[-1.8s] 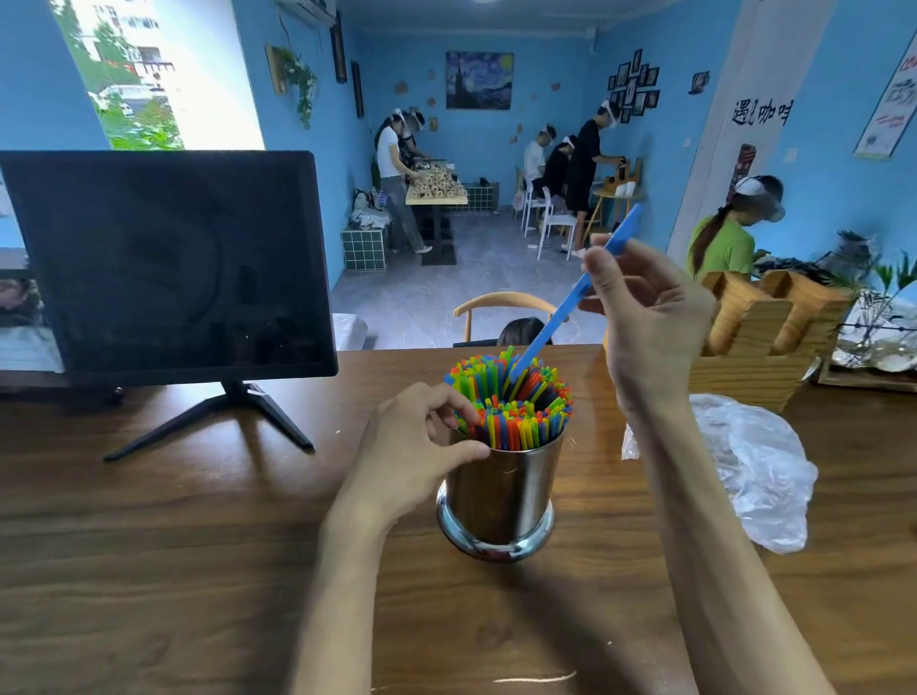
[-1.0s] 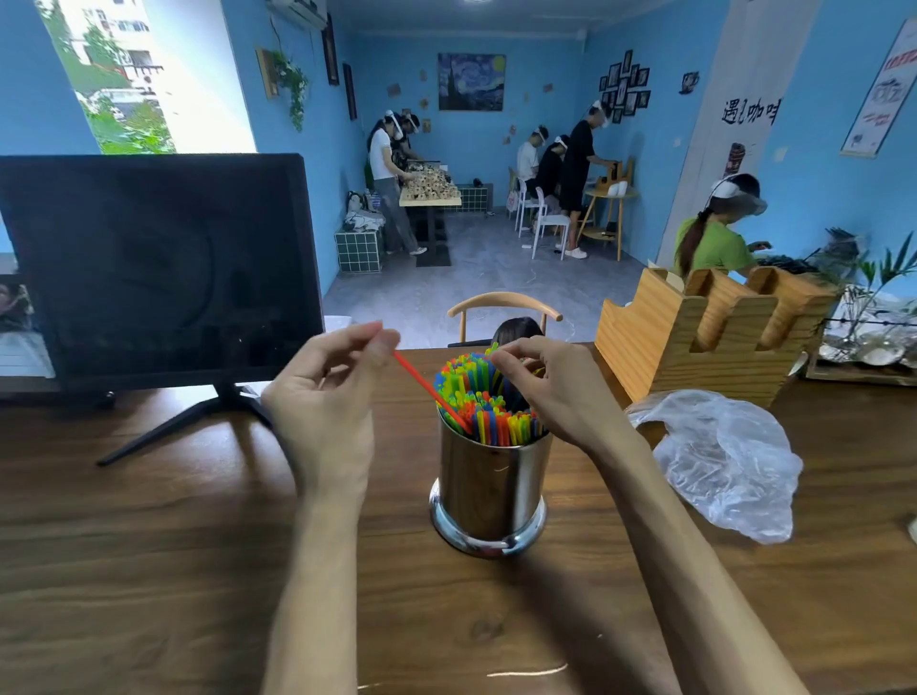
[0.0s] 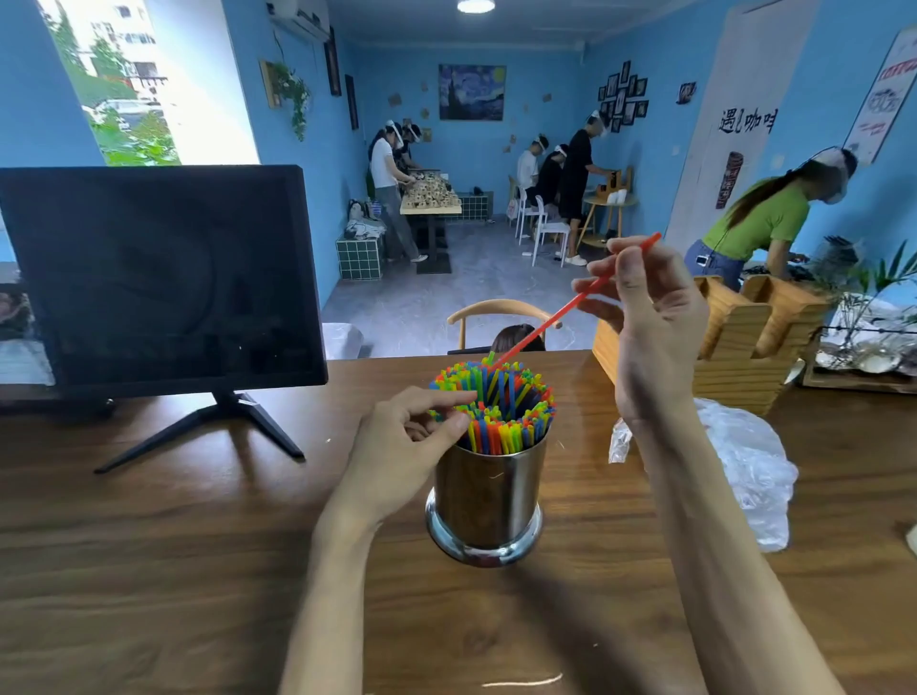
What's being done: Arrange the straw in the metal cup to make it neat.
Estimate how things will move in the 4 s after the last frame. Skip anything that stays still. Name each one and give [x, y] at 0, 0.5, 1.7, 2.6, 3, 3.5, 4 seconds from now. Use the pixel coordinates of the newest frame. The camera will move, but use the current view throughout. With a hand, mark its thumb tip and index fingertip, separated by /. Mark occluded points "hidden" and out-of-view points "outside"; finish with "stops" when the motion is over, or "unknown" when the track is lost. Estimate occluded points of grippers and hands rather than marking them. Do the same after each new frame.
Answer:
blue straw: hidden hidden [530, 329] [505, 380] [506, 379] hidden hidden
left hand: [462, 419]/[475, 393] [488, 427]/[483, 411] [448, 420]/[434, 397] [489, 449]/[475, 431] [462, 426]/[467, 405] [474, 446]/[467, 435] [462, 440]/[460, 403]
right hand: [624, 253]/[608, 251] [505, 361]/[509, 354] [610, 275]/[581, 290] [496, 369]/[496, 375] [496, 372]/[495, 362] [462, 422]/[457, 389] [465, 438]/[459, 388]

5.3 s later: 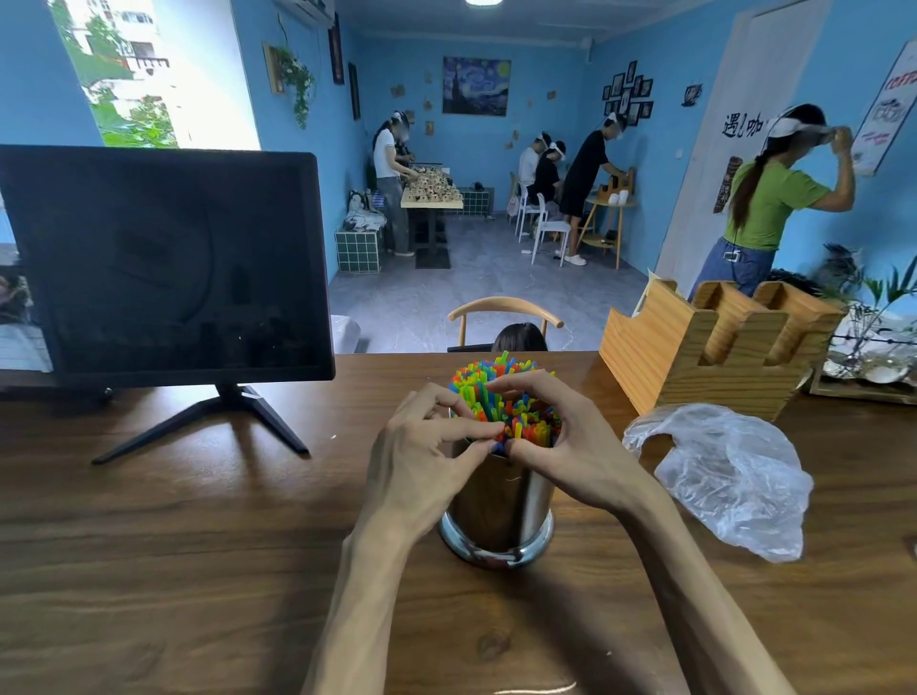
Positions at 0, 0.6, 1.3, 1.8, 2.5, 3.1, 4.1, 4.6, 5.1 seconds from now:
bunch of orange and yellow straws: hidden hidden hidden [493, 422] [490, 392] [498, 385] [562, 299] [530, 363] hidden
left hand: [496, 442]/[504, 414] [494, 435]/[495, 419] [488, 427]/[482, 417] [482, 408]/[485, 390] [477, 356]/[471, 323] [496, 328]/[496, 304] [468, 383]/[466, 370] [454, 434]/[473, 396] [470, 436]/[475, 408]
right hand: [508, 445]/[490, 386] [509, 445]/[498, 417] [496, 432]/[498, 425] [503, 406]/[500, 404] [487, 351]/[496, 331] [484, 371]/[531, 311] [603, 254]/[601, 253] [522, 350]/[528, 291] [514, 367]/[510, 346]

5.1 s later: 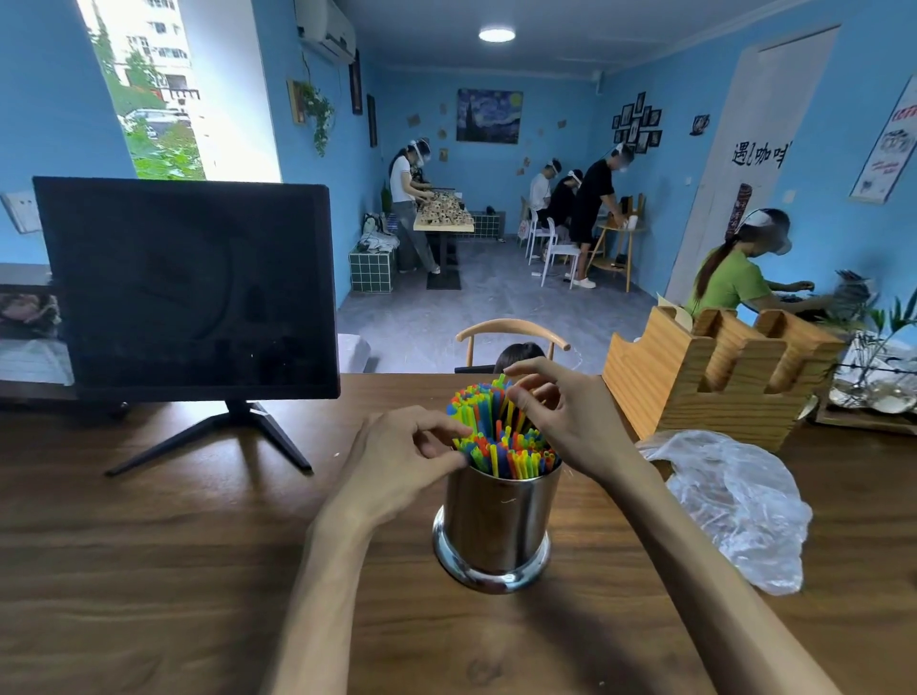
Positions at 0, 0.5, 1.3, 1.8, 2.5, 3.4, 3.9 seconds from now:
bunch of yellow and green straws: hidden hidden hidden hidden [498, 298] [538, 334] [514, 376]
left hand: [465, 457]/[470, 429] [478, 464]/[477, 440] [472, 446]/[476, 429] [477, 435]/[477, 417] [466, 237]/[463, 206] [446, 422]/[452, 417] [467, 429]/[456, 415]
right hand: [510, 390]/[506, 369] [507, 394]/[503, 381] [509, 395]/[504, 386] [507, 393]/[501, 386] [529, 363]/[508, 369] [538, 294]/[538, 269] [499, 362]/[504, 294]

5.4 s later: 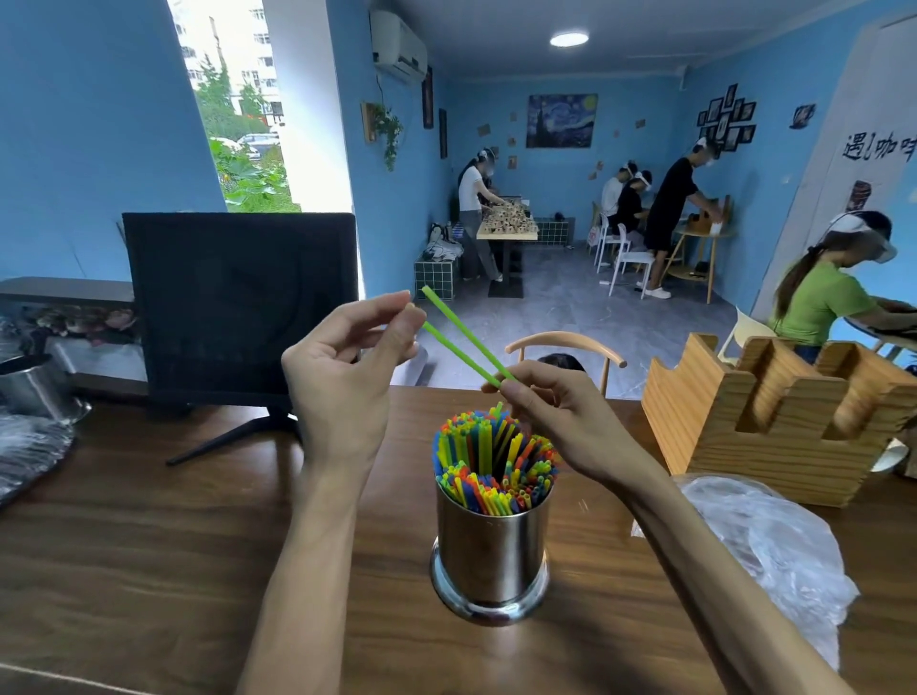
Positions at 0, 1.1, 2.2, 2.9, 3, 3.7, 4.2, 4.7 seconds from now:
pair of green straws: [467, 344] [487, 367] [471, 375] [539, 334] [531, 353] hidden hidden hidden
left hand: [415, 313]/[404, 296] [406, 363]/[397, 351] [427, 358]/[421, 348] [472, 422]/[471, 414] [465, 418]/[466, 411] [431, 421]/[436, 413] [468, 446]/[449, 422] [466, 450]/[460, 421]
right hand: [500, 379]/[485, 390] [558, 358]/[550, 356] [475, 384]/[482, 402] [551, 292]/[545, 283] [530, 312]/[539, 270] [489, 433]/[481, 435] [497, 434]/[484, 428] [499, 435]/[486, 427]

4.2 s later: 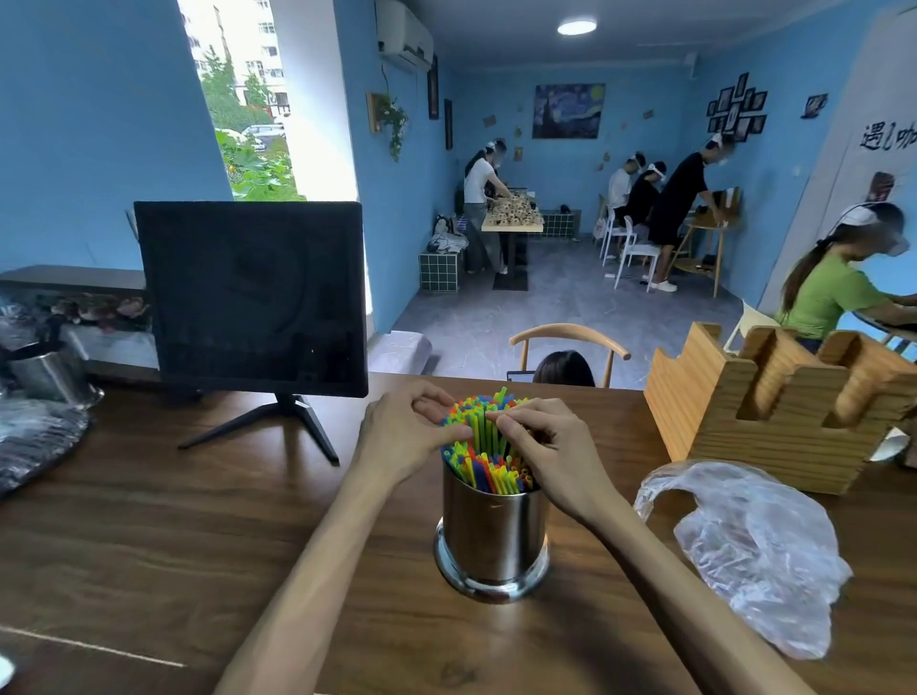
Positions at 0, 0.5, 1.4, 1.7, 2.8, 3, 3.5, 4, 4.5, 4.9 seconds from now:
bunch of blue, yellow and green straws: hidden hidden hidden [480, 420] [476, 402] [478, 395] [485, 374] [490, 353] [515, 335] [501, 347]
left hand: [472, 429]/[454, 406] [470, 433]/[465, 405] [466, 419]/[467, 406] [472, 405]/[475, 392] [484, 364]/[470, 338] [486, 354]/[473, 326] [491, 328]/[487, 314] [497, 293]/[499, 281] [436, 239]/[435, 228] [491, 400]/[489, 388]
right hand: [501, 418]/[488, 412] [502, 418]/[490, 411] [504, 419]/[490, 410] [501, 421]/[488, 412] [470, 388]/[473, 379] [471, 375]/[476, 369] [478, 344]/[479, 335] [480, 323]/[478, 316] [508, 298]/[509, 297] [501, 299]/[503, 307]

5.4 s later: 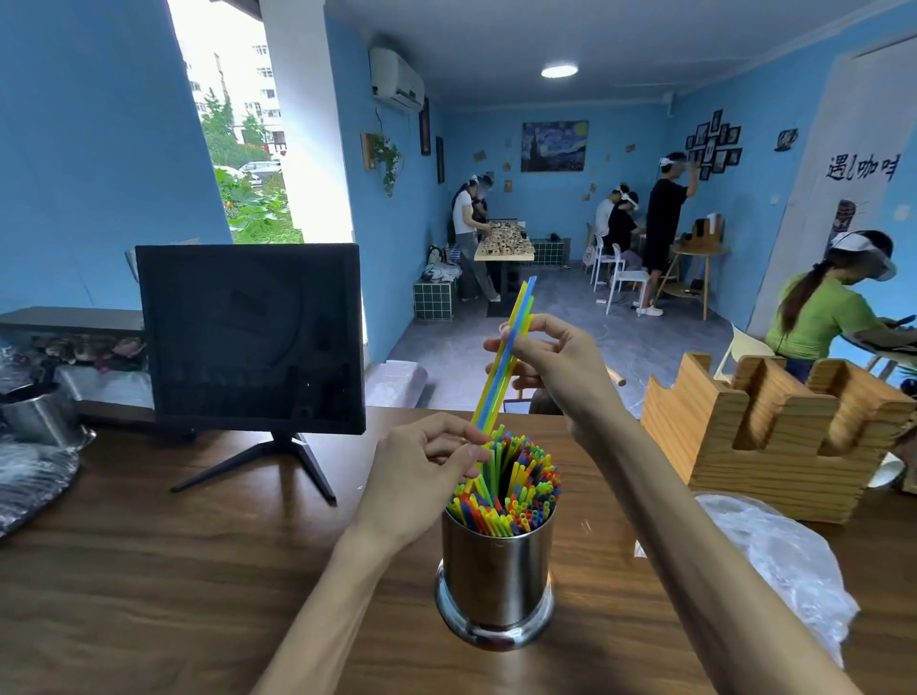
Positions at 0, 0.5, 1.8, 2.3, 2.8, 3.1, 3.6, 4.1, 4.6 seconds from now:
bunch of blue, yellow and green straws: [503, 365] [501, 373] [507, 402] [509, 362] [520, 342] [492, 407] [489, 454] hidden hidden
left hand: [474, 447]/[481, 439] [474, 459]/[477, 453] [476, 387]/[477, 374] [449, 383]/[447, 373] [493, 413]/[484, 401] [480, 334]/[483, 313] [496, 403]/[506, 387] [501, 448]/[513, 407] [495, 456]/[503, 419]
right hand: [504, 333]/[505, 337] [499, 334]/[501, 333] [481, 407]/[496, 354] [506, 357]/[491, 368] [500, 329]/[502, 337] [470, 402]/[479, 412] [463, 458]/[479, 452] [481, 451]/[490, 434] [516, 415]/[515, 406]

